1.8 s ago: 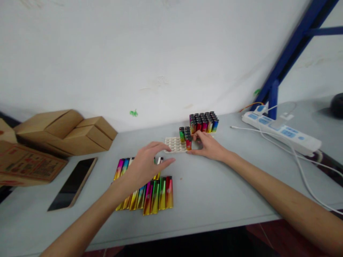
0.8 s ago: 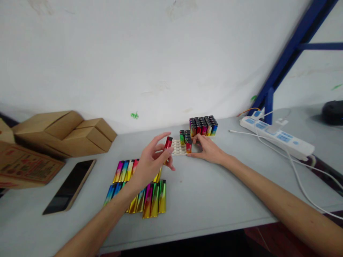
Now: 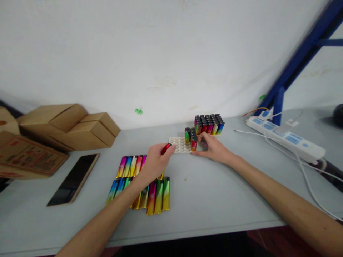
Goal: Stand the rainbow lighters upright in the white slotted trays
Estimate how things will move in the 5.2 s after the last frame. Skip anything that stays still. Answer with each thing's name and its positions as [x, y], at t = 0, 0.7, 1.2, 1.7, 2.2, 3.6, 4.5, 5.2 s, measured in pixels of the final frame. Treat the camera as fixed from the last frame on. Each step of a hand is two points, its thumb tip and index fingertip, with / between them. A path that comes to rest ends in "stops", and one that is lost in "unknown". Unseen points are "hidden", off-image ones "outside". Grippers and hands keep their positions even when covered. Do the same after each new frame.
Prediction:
red and gold lighter: [166, 149] [168, 151] [168, 147] [184, 138] [186, 138] stops
silver and gold lighter: [162, 175] [162, 175] [162, 175] [162, 175] [162, 175] [164, 164] [171, 147] [170, 151]
left hand: [175, 145]/[164, 157] [176, 146]/[167, 158] [177, 144]/[171, 150] [188, 138]/[184, 135] [189, 138]/[187, 134] [167, 162]/[160, 165] [179, 144]/[168, 158] [178, 147]/[169, 161]

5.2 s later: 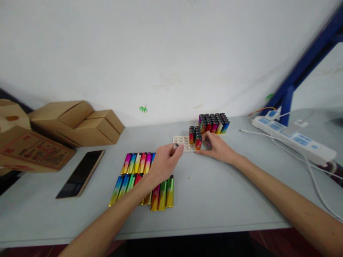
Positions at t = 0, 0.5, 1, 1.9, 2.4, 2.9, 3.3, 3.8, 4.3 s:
silver and gold lighter: [174, 148] [175, 148] [188, 138] [192, 141] stops
green and gold lighter: [170, 191] [170, 191] [170, 191] [170, 191] [170, 191] [178, 171] [181, 139] [174, 147] [173, 150]
left hand: [183, 145]/[173, 159] [183, 145]/[174, 156] [193, 136]/[189, 135] [197, 142]/[189, 137] [177, 193]/[173, 167] [182, 187]/[179, 158] [189, 142]/[186, 131] [186, 143]/[174, 154] [181, 147]/[171, 158]

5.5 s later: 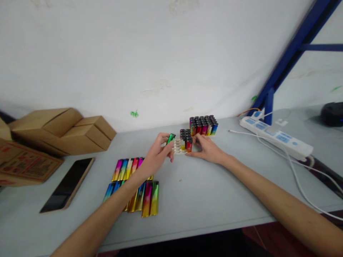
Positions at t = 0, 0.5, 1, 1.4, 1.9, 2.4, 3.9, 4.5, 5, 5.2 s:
green and gold lighter: [170, 140] [182, 143] [184, 145] stops
green and gold lighter: [155, 198] [155, 198] [155, 198] [155, 198] [155, 198] [155, 198] [160, 147] [160, 150] [161, 152] [163, 149]
left hand: [175, 143]/[174, 141] [182, 143]/[180, 140] [184, 146]/[182, 141] [184, 145]/[182, 141] [184, 147]/[177, 144] [166, 186]/[163, 166] [170, 143]/[162, 155] [167, 147]/[159, 160] [168, 148]/[159, 159] [171, 147]/[165, 154]

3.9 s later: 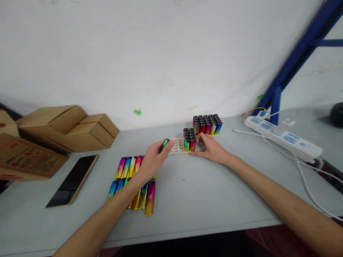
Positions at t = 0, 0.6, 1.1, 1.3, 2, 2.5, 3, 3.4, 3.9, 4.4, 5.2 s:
green and gold lighter: [164, 145] [163, 149] [164, 150] [166, 147] [178, 134] [180, 136] stops
green and gold lighter: [154, 168] [154, 168] [154, 168] [154, 168] [154, 168] [154, 168] [154, 168] [157, 164] [161, 147] [160, 139] [158, 145]
left hand: [173, 141]/[165, 154] [171, 146]/[163, 158] [171, 146]/[162, 158] [175, 145]/[169, 152] [182, 134]/[179, 131] [183, 137]/[181, 136] [163, 166]/[158, 152] [166, 165]/[158, 155] [165, 150]/[160, 153] [168, 135]/[163, 147] [165, 141]/[158, 154]

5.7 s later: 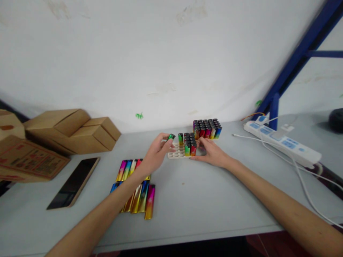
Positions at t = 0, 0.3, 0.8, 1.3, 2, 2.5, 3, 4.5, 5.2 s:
green and gold lighter: [170, 138] [179, 142] [181, 142] [181, 142] [181, 142] [181, 142] [181, 142] hidden hidden
magenta and gold lighter: [150, 201] [150, 201] [150, 201] [150, 201] [156, 192] [163, 144] [158, 148] [180, 144] [181, 144]
left hand: [175, 140]/[173, 140] [181, 142]/[178, 138] [183, 142]/[181, 139] [182, 146]/[176, 145] [160, 207]/[159, 177] [169, 150]/[168, 142] [168, 143]/[157, 157] [183, 145]/[180, 140] [175, 151]/[171, 146]

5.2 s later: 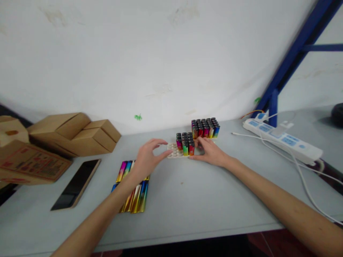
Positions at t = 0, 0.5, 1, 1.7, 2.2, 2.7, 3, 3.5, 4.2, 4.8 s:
blue and gold lighter: [146, 167] [146, 167] [160, 165] [159, 144] [161, 149] [164, 142] [175, 142] [179, 145] stops
magenta and gold lighter: [143, 166] [143, 166] hidden hidden hidden hidden hidden hidden hidden [150, 168]
left hand: [173, 151]/[169, 146] [146, 183]/[149, 170] [164, 163]/[156, 167] [167, 142]/[164, 151] [169, 145]/[161, 158] [170, 142]/[168, 146] [177, 144]/[176, 141] [182, 148]/[178, 144] [174, 149]/[169, 143] [154, 163]/[146, 165]

